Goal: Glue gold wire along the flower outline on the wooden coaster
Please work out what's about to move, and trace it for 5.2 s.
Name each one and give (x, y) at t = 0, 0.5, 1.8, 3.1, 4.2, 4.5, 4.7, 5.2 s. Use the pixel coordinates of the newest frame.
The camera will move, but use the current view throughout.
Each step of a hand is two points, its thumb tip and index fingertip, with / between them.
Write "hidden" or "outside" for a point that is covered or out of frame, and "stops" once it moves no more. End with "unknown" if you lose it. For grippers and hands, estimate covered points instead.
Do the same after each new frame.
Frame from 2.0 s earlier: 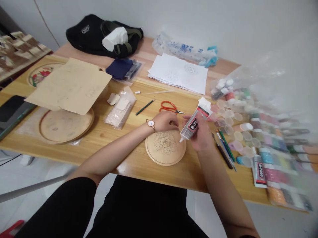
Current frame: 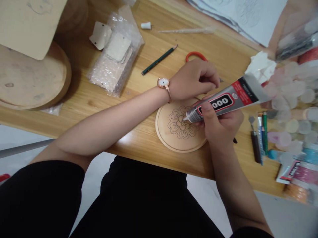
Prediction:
silver B-7000 glue tube: (223, 102) (223, 102) (228, 101) (225, 103) (232, 100) (228, 101) stops
right hand: (203, 102)/(199, 105) (203, 102)/(200, 103) (209, 101)/(205, 100) (205, 103)/(201, 102) (212, 100)/(208, 98) (209, 101)/(205, 99) stops

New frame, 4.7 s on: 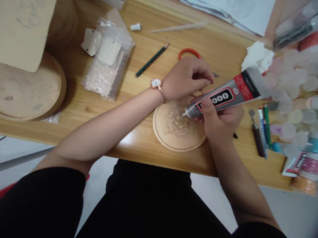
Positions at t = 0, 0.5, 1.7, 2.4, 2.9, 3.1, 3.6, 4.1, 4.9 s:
silver B-7000 glue tube: (223, 97) (223, 97) (228, 95) (227, 96) (230, 95) (228, 95) (229, 95) (231, 94) (234, 95)
right hand: (202, 99)/(200, 98) (202, 98)/(199, 98) (205, 96)/(201, 97) (208, 95)/(203, 97) (211, 94)/(204, 97) (209, 94)/(204, 96) (210, 95)/(203, 100) (210, 94)/(204, 97) (214, 93)/(205, 102)

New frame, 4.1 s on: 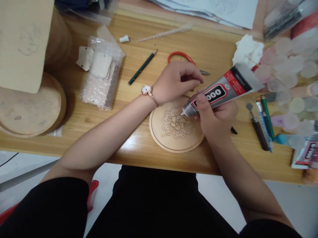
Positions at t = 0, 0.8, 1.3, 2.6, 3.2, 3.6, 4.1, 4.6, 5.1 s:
silver B-7000 glue tube: (219, 93) (221, 93) (219, 93) (224, 82) (234, 82) (236, 87) stops
left hand: (198, 84)/(202, 86) (195, 83)/(202, 84) (195, 84)/(202, 84) (200, 83)/(202, 85) (205, 80)/(195, 83) (198, 79)/(192, 81) (226, 89)/(213, 86) unknown
right hand: (199, 95)/(195, 98) (202, 93)/(197, 102) (200, 95)/(195, 100) (225, 90)/(221, 85) (244, 89)/(242, 88) (278, 75)/(264, 77) unknown

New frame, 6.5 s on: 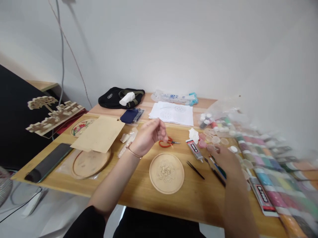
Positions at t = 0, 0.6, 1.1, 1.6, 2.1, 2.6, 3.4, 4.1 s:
thin gold wire: (199, 142) (195, 155) (183, 196) (197, 189) (200, 190) (199, 189) (197, 185) (187, 156)
left hand: (163, 118)/(163, 129) (185, 154)/(185, 162) (166, 198)/(169, 200) (164, 196)/(166, 198) (166, 194)/(168, 195) (163, 188)/(167, 184) (169, 191)/(165, 203) (159, 163)/(162, 161)
right hand: (209, 142)/(214, 144) (197, 154)/(197, 159) (187, 195)/(192, 207) (173, 195)/(166, 190) (173, 193)/(172, 194) (176, 192)/(175, 190) (173, 191)/(172, 189) (170, 160)/(169, 161)

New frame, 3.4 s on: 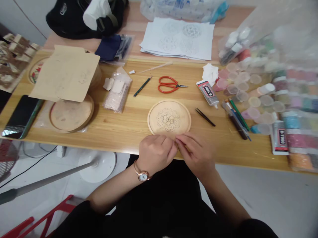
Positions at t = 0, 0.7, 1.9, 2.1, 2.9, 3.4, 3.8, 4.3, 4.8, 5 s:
thin gold wire: (214, 132) (200, 99) (198, 99) (198, 100) (198, 100) (199, 100) (198, 100) (196, 100) (198, 98) (199, 99)
left hand: (173, 140)/(167, 151) (158, 111)/(163, 109) (165, 117)/(167, 115) (165, 117)/(167, 114) (165, 118)/(167, 114) (165, 118)/(167, 114) (165, 118)/(168, 114) (165, 118)/(168, 115) (164, 115)/(166, 114) (165, 114)/(163, 113)
right hand: (178, 139)/(177, 138) (174, 106)/(173, 108) (175, 109)/(173, 111) (176, 109)/(174, 111) (176, 110)/(174, 111) (174, 111)/(173, 114) (173, 111)/(173, 113) (173, 110)/(172, 113) (175, 109)/(174, 110) (174, 109)/(174, 110)

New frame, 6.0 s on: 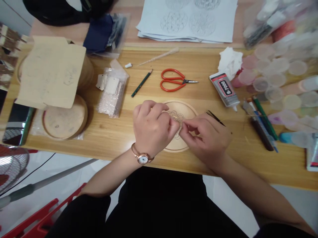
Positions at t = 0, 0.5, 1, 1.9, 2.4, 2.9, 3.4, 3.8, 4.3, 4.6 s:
thin gold wire: (235, 119) (247, 118) (245, 123) (244, 123) (243, 124) (241, 127) (240, 125) (233, 118) (215, 102) (211, 102)
left hand: (170, 116)/(169, 125) (162, 117)/(162, 124) (178, 119)/(174, 125) (182, 127)/(178, 123) (176, 128)/(177, 130) (179, 128)/(173, 136) (169, 129)/(169, 138) (174, 141)/(167, 148) (161, 122)/(169, 119) (162, 123)/(167, 121)
right hand: (186, 122)/(184, 128) (198, 114)/(197, 121) (190, 122)/(189, 124) (187, 124)/(183, 125) (184, 125)/(179, 125) (182, 127)/(179, 128) (185, 122)/(183, 125) (184, 116)/(184, 118) (180, 110)/(178, 112) (180, 112)/(179, 113)

